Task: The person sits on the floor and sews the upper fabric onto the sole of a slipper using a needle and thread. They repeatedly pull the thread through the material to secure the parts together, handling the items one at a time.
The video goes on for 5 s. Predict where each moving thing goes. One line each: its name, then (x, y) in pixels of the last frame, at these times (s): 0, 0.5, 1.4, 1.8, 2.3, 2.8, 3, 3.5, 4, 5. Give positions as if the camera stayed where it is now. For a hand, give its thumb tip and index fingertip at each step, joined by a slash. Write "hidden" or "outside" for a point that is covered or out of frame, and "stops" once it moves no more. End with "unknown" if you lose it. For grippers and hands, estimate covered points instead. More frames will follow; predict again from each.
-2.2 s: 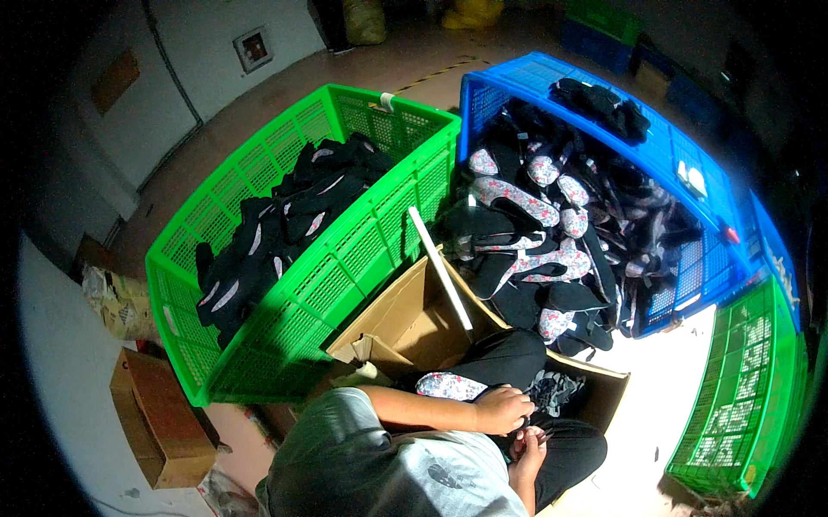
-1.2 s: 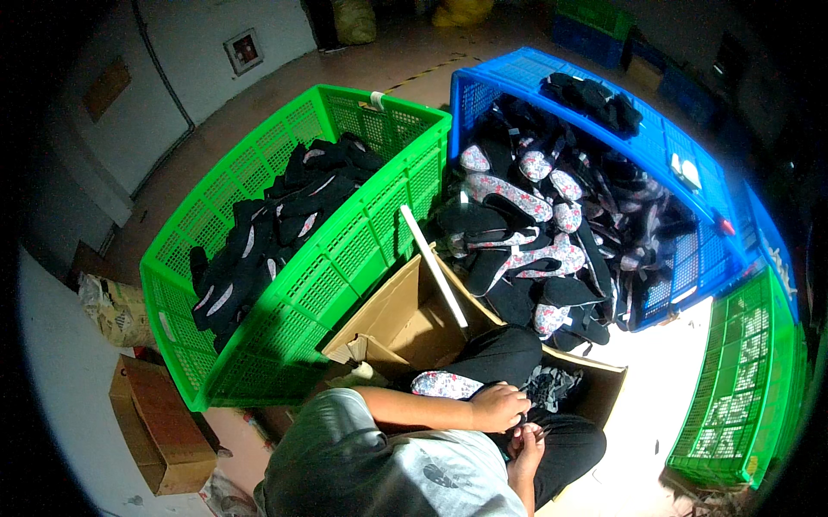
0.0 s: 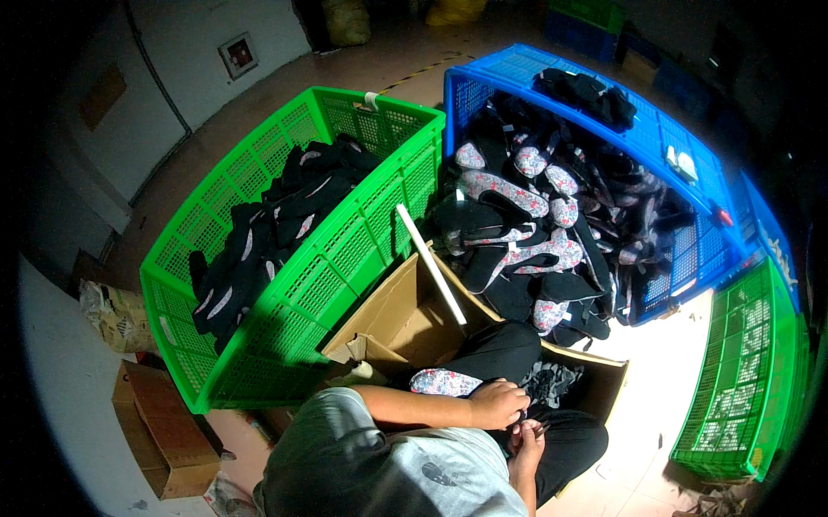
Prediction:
black slipper with floral lining: (464, 388) (463, 388) (474, 391) (475, 391) (474, 390) (461, 388) (460, 386) (465, 396) (505, 397) (491, 403)
small metal thread snips: (540, 430) (539, 431) (516, 427) (516, 426) (517, 425) (515, 421) (517, 421) (513, 422) (563, 388) (557, 397)
left hand: (517, 413)/(527, 403) (518, 412)/(525, 403) (516, 408)/(520, 403) (513, 409)/(518, 403) (512, 411)/(519, 404) (493, 407)/(510, 400) (494, 405)/(511, 398) (501, 396)/(511, 392) (535, 387)/(556, 366) (528, 389)/(531, 382)
right hand: (526, 423)/(527, 425) (526, 422)/(526, 424) (522, 429)/(520, 425) (512, 429)/(514, 425) (521, 426)/(518, 423) (502, 421)/(518, 412) (503, 421)/(516, 411) (503, 422)/(516, 413) (548, 397)/(568, 379) (550, 407)/(549, 392)

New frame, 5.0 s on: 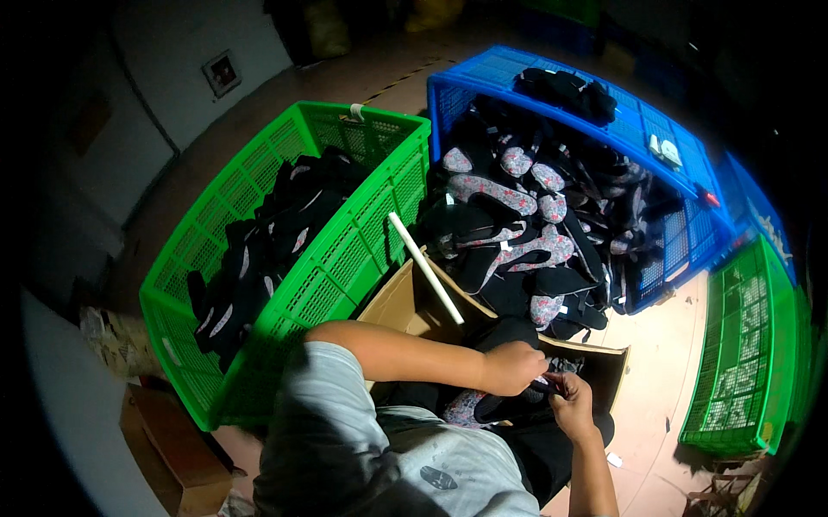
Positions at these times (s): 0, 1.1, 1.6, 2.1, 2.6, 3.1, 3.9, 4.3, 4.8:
black slipper with floral lining: (494, 398) (498, 413) (474, 390) (467, 389) (465, 390) (474, 391) (478, 398) stops
small metal thread snips: (559, 386) hidden (550, 403) (525, 399) (533, 400) (539, 402) (522, 399) stops
left hand: (529, 381)/(532, 374) (530, 416)/(546, 409) (509, 398)/(520, 380) (493, 408)/(506, 392) (502, 408)/(503, 391) (518, 397)/(525, 390) (523, 383)/(523, 380) stops
right hand: (552, 397)/(551, 382) (525, 388)/(518, 388) (535, 391)/(534, 388) (512, 398)/(523, 385) (517, 396)/(520, 398) (523, 397)/(524, 398) stops

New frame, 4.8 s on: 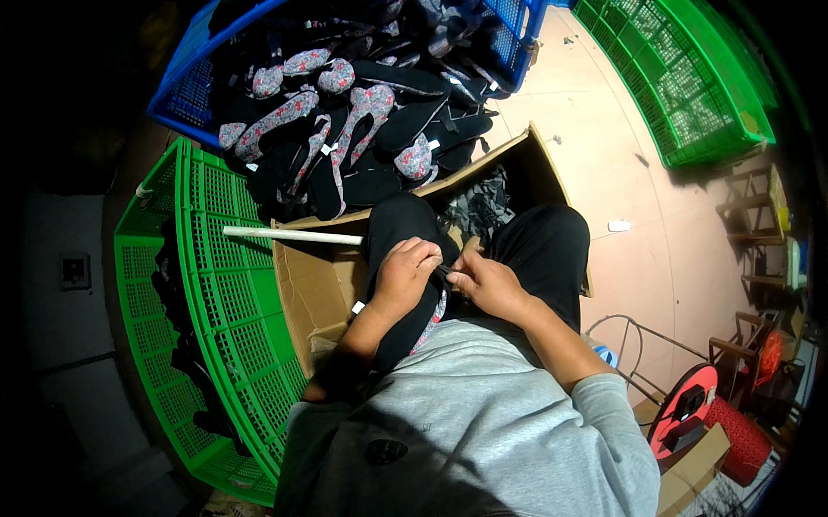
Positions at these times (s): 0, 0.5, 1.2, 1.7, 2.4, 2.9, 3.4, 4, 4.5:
small metal thread snips: (448, 270) (453, 264) (475, 271) (474, 271) (476, 264) (475, 255) (500, 257) (467, 280) (458, 295)
left hand: (436, 258)/(435, 256) (437, 249)/(438, 244) (449, 266)/(449, 260) (443, 262)/(441, 258) (451, 274)/(449, 268) (453, 277)/(451, 270) (432, 286)/(434, 281) (436, 285)/(430, 283) (435, 290)/(435, 292)
right hand: (452, 277)/(462, 270) (457, 272)/(458, 268) (461, 279)/(456, 274) (459, 281)/(455, 274) (463, 276)/(462, 273) (457, 261)/(462, 270) (478, 260)/(481, 266) (471, 272)/(465, 271) (461, 308)/(460, 297)

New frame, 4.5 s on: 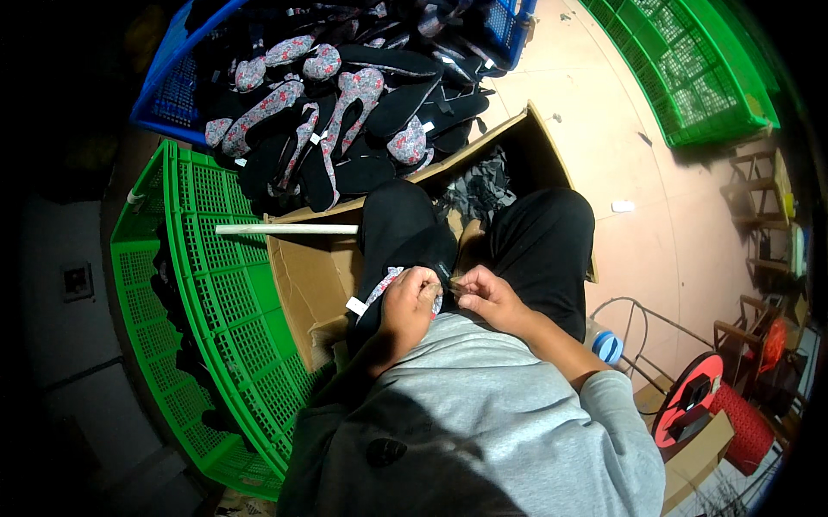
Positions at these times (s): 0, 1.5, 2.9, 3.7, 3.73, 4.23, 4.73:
black slipper with floral lining: (396, 297) (393, 296) (398, 301) (395, 296) (396, 298) (393, 236) (388, 237)
small metal thread snips: (458, 287) (460, 280) (476, 240) (477, 236) (477, 238) (492, 237) (490, 246)
left hand: (433, 283)/(434, 285) (433, 279)/(432, 280) (383, 253)/(386, 250) (395, 244)/(397, 250) (395, 242)/(398, 248) (340, 220)/(343, 223) (345, 223)/(343, 228)
right hand: (461, 300)/(460, 288) (464, 284)/(464, 271) (462, 252)/(460, 243) (462, 244)/(460, 242) (463, 244)/(460, 242) (475, 237)/(464, 230) (465, 256)/(459, 234)

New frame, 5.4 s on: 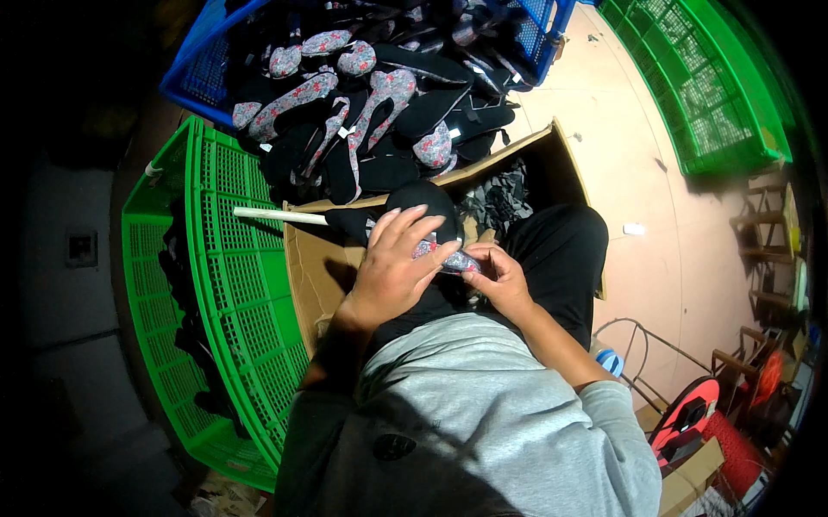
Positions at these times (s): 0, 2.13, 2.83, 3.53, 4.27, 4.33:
black slipper with floral lining: (406, 242) hidden (405, 251) (411, 245) (408, 280) (411, 283)
small metal thread snips: (486, 268) (465, 258) (465, 257) (485, 261) (483, 250) (479, 251)
right hand: (465, 277)/(466, 258) (470, 266)/(468, 253) (471, 265)/(468, 254) (493, 265)/(485, 262) (491, 257)/(479, 247) (485, 260)/(474, 248)

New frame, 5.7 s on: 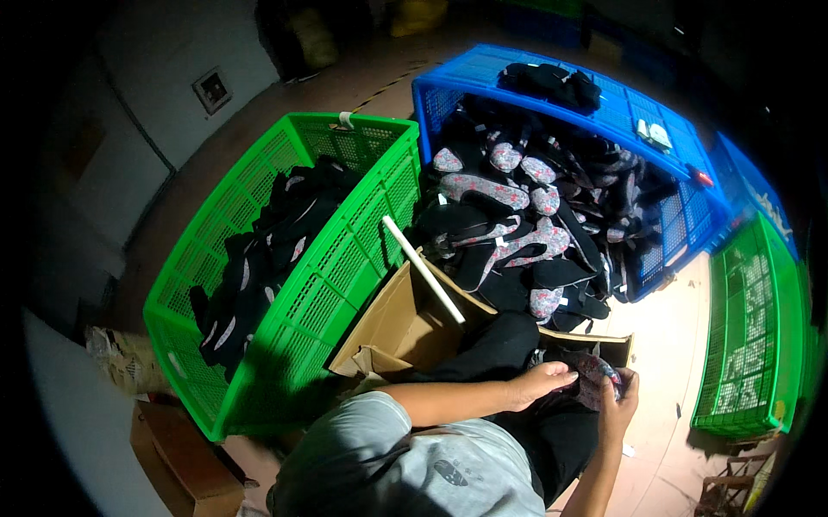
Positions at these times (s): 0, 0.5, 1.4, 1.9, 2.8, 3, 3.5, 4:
black slipper with floral lining: (585, 380) (571, 383) (508, 393) (511, 385) (511, 368) stops
small metal thread snips: (621, 385) (605, 389) hidden hidden hidden hidden (550, 354) (545, 360)
left hand: (575, 374)/(576, 379) (567, 368)/(568, 376) (511, 374)/(499, 372) (509, 375)/(507, 369) (504, 379)/(492, 365) (505, 379)/(494, 365) (510, 369)/(503, 360) (507, 375)/(498, 368)
right hand: (607, 379)/(616, 374) (591, 385)/(598, 372) (505, 400)/(516, 390) (509, 382)/(515, 376) (525, 353)/(520, 353) (528, 351)/(522, 355) (535, 349)/(535, 348) (529, 354)/(532, 352)

